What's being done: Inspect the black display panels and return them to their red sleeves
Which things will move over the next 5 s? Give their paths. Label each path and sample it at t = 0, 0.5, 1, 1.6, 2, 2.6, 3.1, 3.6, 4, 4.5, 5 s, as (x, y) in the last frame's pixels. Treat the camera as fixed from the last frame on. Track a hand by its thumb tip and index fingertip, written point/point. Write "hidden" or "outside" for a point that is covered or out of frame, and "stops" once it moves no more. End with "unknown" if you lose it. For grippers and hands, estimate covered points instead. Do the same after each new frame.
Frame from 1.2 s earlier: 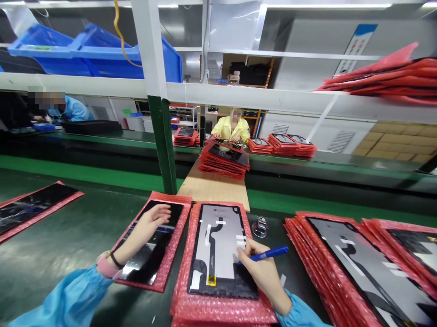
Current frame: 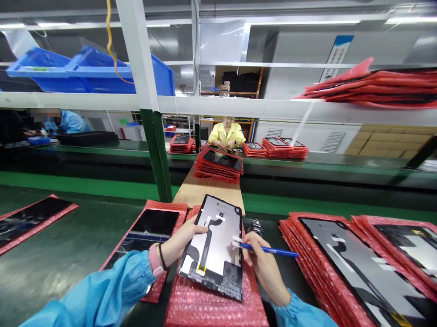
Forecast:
blue pen: (268, 250) (302, 239) (300, 230) (296, 224) (299, 227) (298, 229) (296, 227) (294, 217) (288, 213) (297, 228) (289, 223)
black display panel: (216, 245) (230, 224) (234, 201) (230, 206) (230, 207) (230, 208) (229, 207) (226, 182) (235, 201) (243, 195) (227, 191)
left hand: (211, 231)/(212, 218) (215, 209)/(215, 195) (216, 194)/(212, 180) (214, 195)/(214, 186) (211, 193)/(215, 186) (207, 190)/(211, 182) (209, 190)/(213, 185) (211, 200)/(220, 193) (216, 210)/(235, 204) (205, 196)/(209, 200) (181, 180)/(183, 179)
right hand: (250, 233)/(246, 245) (271, 209)/(268, 206) (268, 193)/(272, 183) (264, 194)/(264, 186) (265, 197)/(266, 188) (265, 197)/(267, 188) (263, 197)/(265, 189) (269, 188)/(262, 183) (263, 198)/(254, 205) (273, 211)/(262, 197) (262, 201)/(258, 190)

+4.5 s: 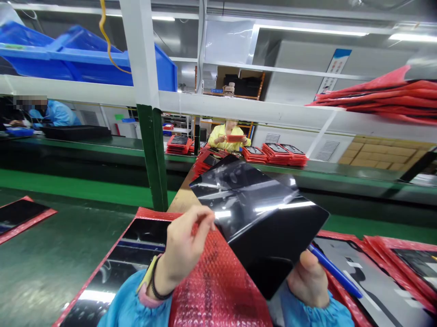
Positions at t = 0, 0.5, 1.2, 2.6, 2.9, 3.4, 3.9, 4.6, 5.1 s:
blue pen: (333, 269) (321, 261) (298, 269) (328, 295) (336, 292) (309, 288) (279, 285) (269, 278) (315, 298)
black display panel: (259, 218) (240, 211) (214, 195) (210, 225) (208, 224) (220, 246) (218, 245) (216, 242) (225, 243)
left hand: (213, 218)/(218, 223) (183, 194)/(186, 193) (162, 199)/(167, 198) (155, 192)/(157, 195) (153, 191)/(156, 196) (175, 199)/(185, 207) (174, 203)/(184, 212) (174, 207)/(185, 218) (196, 224)/(208, 229)
right hand: (300, 243)/(278, 219) (284, 227)/(274, 209) (259, 247)/(267, 199) (277, 255)/(273, 259) (274, 244)/(277, 266) (255, 247)/(251, 225) (236, 262)/(245, 220) (243, 255)/(274, 230) (262, 264)/(285, 280)

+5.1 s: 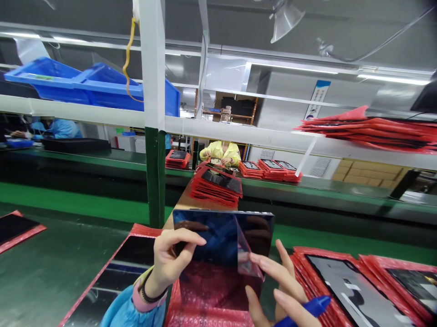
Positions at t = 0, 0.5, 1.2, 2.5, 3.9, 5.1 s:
blue pen: (304, 312) (346, 312) (326, 278) (296, 262) (298, 258) (264, 288)
black display panel: (222, 259) (254, 278) (266, 284) (237, 273) (236, 279) (216, 312)
left hand: (195, 240)/(206, 245) (211, 275)/(234, 282) (231, 290)/(197, 237) (201, 249)/(219, 223) (199, 226)/(207, 207) (190, 259)/(186, 244)
right hand: (257, 282)/(275, 291) (280, 281)/(291, 308) (290, 264)/(315, 270) (266, 236)/(275, 228) (264, 233)/(274, 226) (262, 272)/(253, 259)

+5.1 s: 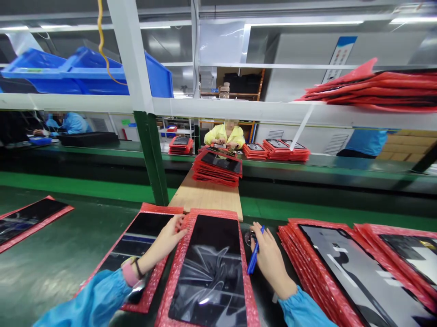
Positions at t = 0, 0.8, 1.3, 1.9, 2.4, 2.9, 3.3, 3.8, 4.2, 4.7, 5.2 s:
blue pen: (256, 251) (267, 254) (252, 292) (252, 290) (255, 281) (254, 280) (253, 279) (258, 270) (315, 273) (308, 252) (283, 236)
black display panel: (212, 267) (212, 271) (210, 266) (126, 257) (132, 251) stops
red bubble-wrap sleeve: (212, 270) (210, 275) (208, 270) (125, 262) (131, 255) stops
black display panel: hidden hidden hidden (208, 267) (208, 267) (207, 266) (207, 266) (212, 261) (219, 236) (218, 208) (212, 207)
left hand: (188, 228)/(186, 217) (188, 254)/(179, 255) (198, 240)/(197, 232) (127, 238)/(131, 230) (138, 231)/(136, 222) (179, 262)/(184, 250) (181, 254)/(181, 241) (207, 248)/(208, 234) (207, 218)/(206, 203) (197, 189)/(196, 174) (195, 191)/(195, 178)
right hand: (255, 238)/(248, 229) (263, 242)/(259, 231) (243, 269)/(233, 263) (243, 270)/(234, 262) (229, 263)/(231, 275) (225, 268)/(238, 285) (226, 267)/(240, 282) (232, 256)/(241, 273) (270, 230)/(259, 237) (257, 212)/(252, 204) (241, 206)/(244, 212)

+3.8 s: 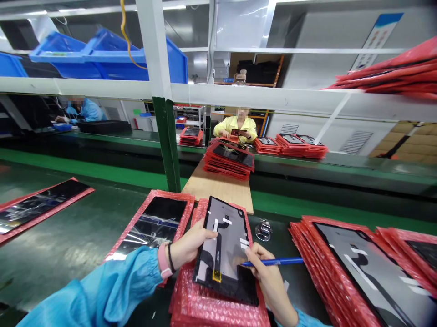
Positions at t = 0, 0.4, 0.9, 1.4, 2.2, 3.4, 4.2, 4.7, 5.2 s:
blue pen: (273, 263) (340, 272) (339, 251) (307, 232) (307, 213) (317, 238) (255, 223) (277, 234) (288, 240)
black display panel: (226, 249) (236, 227) (237, 199) (231, 197) (242, 190) (253, 187) (207, 171) (209, 169) (222, 183)
left hand: (222, 236)/(222, 224) (224, 208)/(222, 194) (217, 179)/(215, 164) (214, 181)/(213, 168) (220, 206)/(235, 197) (217, 181)/(214, 183) (179, 195)/(180, 193) (163, 173)/(165, 171) (172, 169)/(173, 166)
right hand: (246, 246)/(254, 263) (289, 225)/(276, 231) (280, 206)/(273, 198) (261, 199)/(263, 205) (294, 193)/(264, 185) (295, 213)/(277, 186) (237, 207)/(271, 181) (247, 214)/(260, 181) (250, 210)/(247, 203)

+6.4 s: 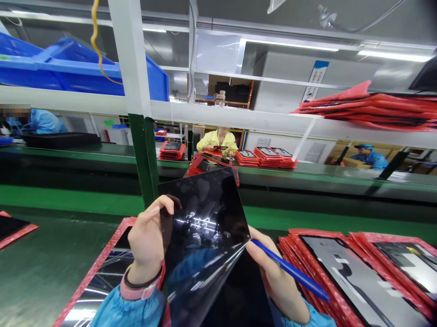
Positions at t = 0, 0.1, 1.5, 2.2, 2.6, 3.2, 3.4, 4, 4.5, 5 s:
blue pen: (290, 269) (288, 284) (333, 286) (312, 246) (305, 244) (295, 240) (295, 241) (308, 244) (317, 245) (307, 236)
black display panel: (213, 250) (212, 252) (234, 257) (252, 256) (251, 254) (243, 253) (240, 255) (244, 256) (246, 260) (247, 262)
left hand: (158, 207)/(169, 214) (160, 208)/(173, 216) (194, 245)/(210, 250) (222, 275)/(171, 227) (229, 280)/(215, 235) (226, 268)/(219, 221) (219, 252)/(218, 215) (206, 225)/(212, 211) (208, 213)/(215, 213) (208, 210)/(213, 207)
right hand: (246, 241)/(238, 228) (240, 250)/(232, 226) (272, 253)/(267, 269) (281, 233)/(300, 229) unknown

